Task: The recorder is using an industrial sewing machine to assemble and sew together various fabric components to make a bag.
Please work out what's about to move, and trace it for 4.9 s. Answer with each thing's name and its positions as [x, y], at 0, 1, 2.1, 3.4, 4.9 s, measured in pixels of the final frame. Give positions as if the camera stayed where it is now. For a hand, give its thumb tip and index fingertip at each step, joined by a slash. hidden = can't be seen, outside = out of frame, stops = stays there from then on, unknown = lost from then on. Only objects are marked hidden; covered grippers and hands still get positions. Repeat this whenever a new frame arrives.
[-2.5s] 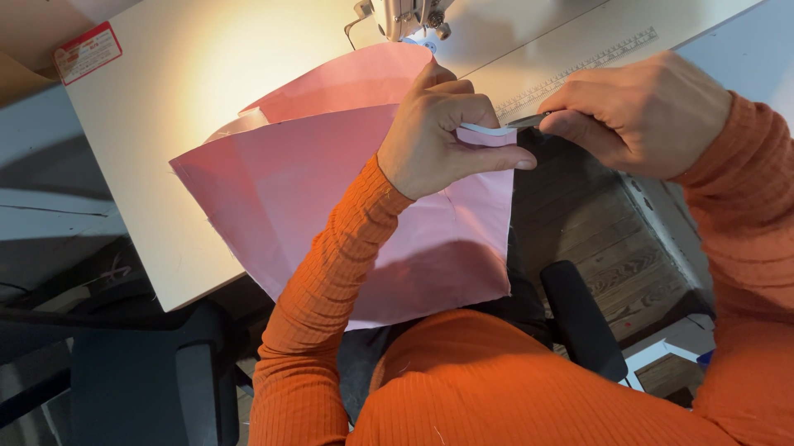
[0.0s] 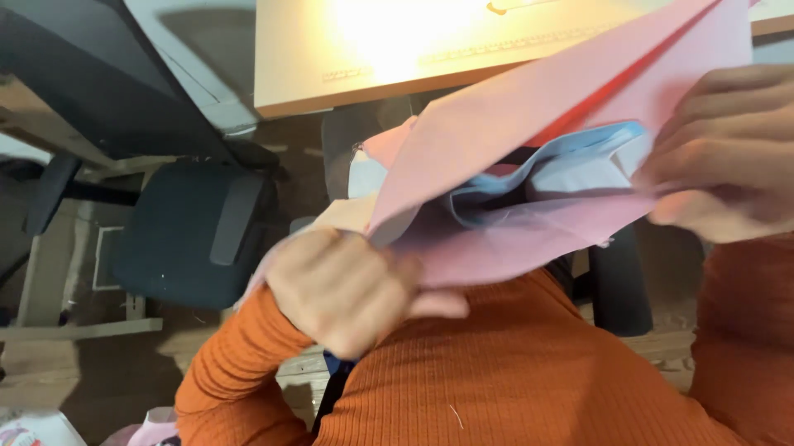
pink and white fabric bag: [521, 167] [443, 114] [413, 111] [492, 130] [468, 148]
left hand: [457, 293]/[400, 255] [314, 124]/[257, 107] [306, 88]/[237, 80] [352, 204]/[380, 90] unknown

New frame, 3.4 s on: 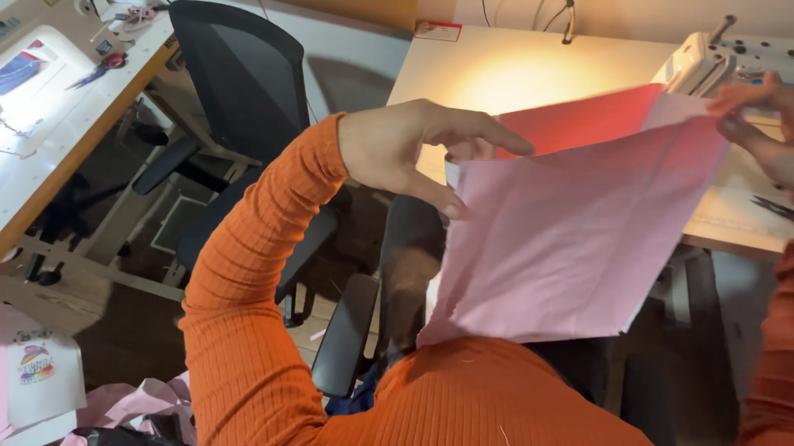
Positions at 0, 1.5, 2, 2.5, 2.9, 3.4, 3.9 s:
pink and white fabric bag: [571, 223] [541, 234] [539, 227] [539, 250] [568, 323] [518, 372] [502, 319]
right hand: [718, 128]/[727, 112] [592, 319]/[613, 327] [593, 321]/[585, 309] [557, 390]/[557, 371] [682, 187]/[655, 165] [606, 292]/[600, 273] [567, 292]/[574, 268]

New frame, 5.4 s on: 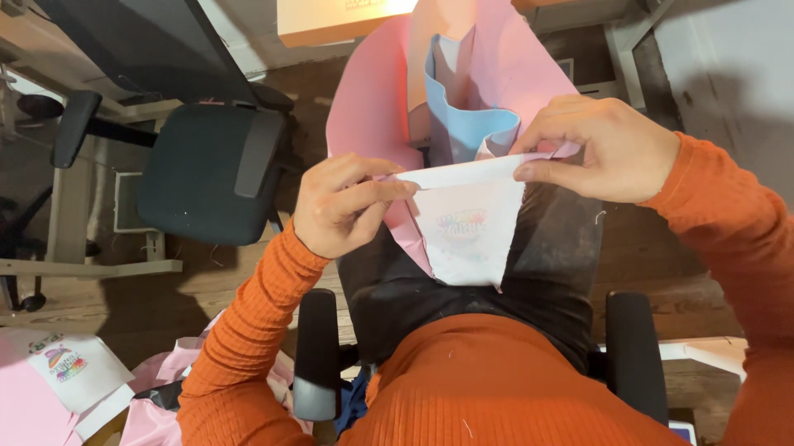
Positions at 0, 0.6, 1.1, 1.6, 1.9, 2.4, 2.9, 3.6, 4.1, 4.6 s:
pink and white fabric bag: [453, 149] [454, 155] [472, 193] [485, 272] [515, 291] [541, 297] [537, 344] [500, 324] [522, 329] [522, 289]
left hand: [383, 192]/[406, 188] [481, 190]/[462, 178] [413, 178]/[411, 159] [248, 213]/[242, 208] [281, 245]/[285, 235] [456, 317]/[427, 266] [445, 383]/[428, 361] [392, 344]/[346, 312] [423, 375]/[344, 304] [454, 355]/[351, 359]
right hand: [524, 182]/[517, 162] [504, 189]/[509, 176] [602, 160]/[578, 131] [793, 232]/outside [784, 262]/outside [791, 319]/outside [645, 417]/[648, 352] [578, 319]/[558, 294] [556, 318]/[554, 291] [635, 276]/[627, 259]

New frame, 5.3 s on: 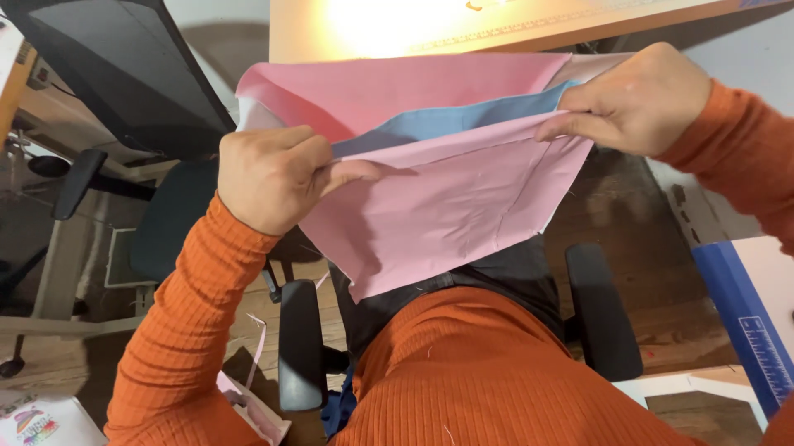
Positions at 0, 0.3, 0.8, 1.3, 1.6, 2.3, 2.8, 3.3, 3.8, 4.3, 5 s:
pink and white fabric bag: [434, 167] [412, 166] [384, 181] [446, 193] [465, 183] [486, 190] [492, 171] [466, 194] [469, 201] [470, 227] [431, 235]
left hand: [372, 175]/[300, 179] [335, 155]/[264, 158] [525, 174]/[490, 154] [471, 177]/[443, 169] [426, 153]/[398, 142] [489, 160]/[450, 161] [354, 140]/[347, 142] [447, 207]/[414, 167] [344, 256]/[319, 232] [323, 247]/[316, 228] [276, 211]/[259, 203]
right hand: [552, 141]/[551, 133] [547, 153]/[557, 141] [544, 156]/[543, 146] [605, 141]/[609, 96] [652, 70]/[618, 57] [613, 121]/[607, 92] [681, 90]/[681, 72] [607, 181]/[616, 143] [722, 156]/[700, 152] [717, 189]/[707, 159] [642, 171]/[676, 187]

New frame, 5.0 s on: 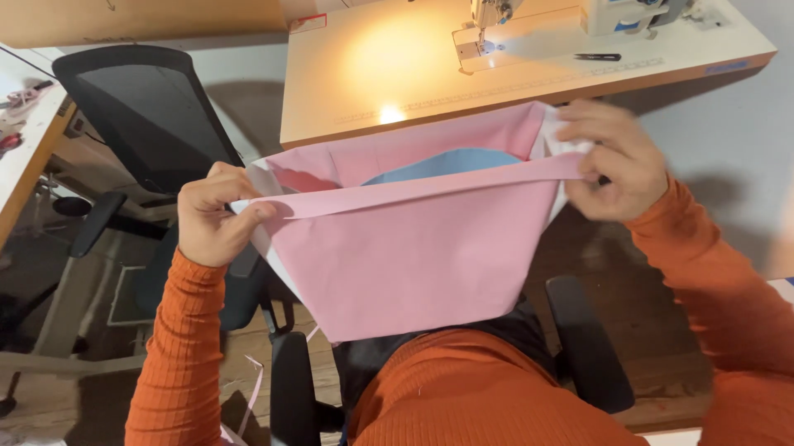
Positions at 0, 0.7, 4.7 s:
pink and white fabric bag: [409, 223] [397, 229] [426, 269]
left hand: [277, 213]/[263, 208] [252, 231]/[234, 225] [385, 200]/[378, 197]
right hand: [573, 158]/[598, 166] [579, 155]/[566, 149] [301, 209]/[299, 211]

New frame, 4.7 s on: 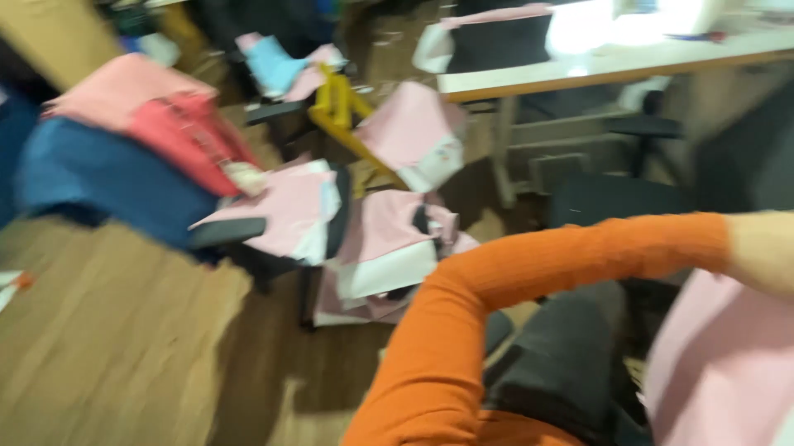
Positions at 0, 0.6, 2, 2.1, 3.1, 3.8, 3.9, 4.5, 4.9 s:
pink and white fabric bag: [729, 359] [615, 296] [557, 274] [547, 272] [532, 268] [482, 202] [481, 161] [779, 204] [726, 204]
left hand: outside [620, 202]/[624, 191] [515, 209]/[533, 205] [508, 209]/[527, 208] [500, 204]/[499, 196] [497, 82]/[493, 64] [571, 17]/outside outside outside
right hand: [735, 180]/[729, 180] [742, 226]/[745, 240] [616, 381]/[613, 383] [601, 380]/[602, 373] [631, 354]/[635, 363] [681, 231]/[676, 236] [714, 186]/[701, 196] outside outside

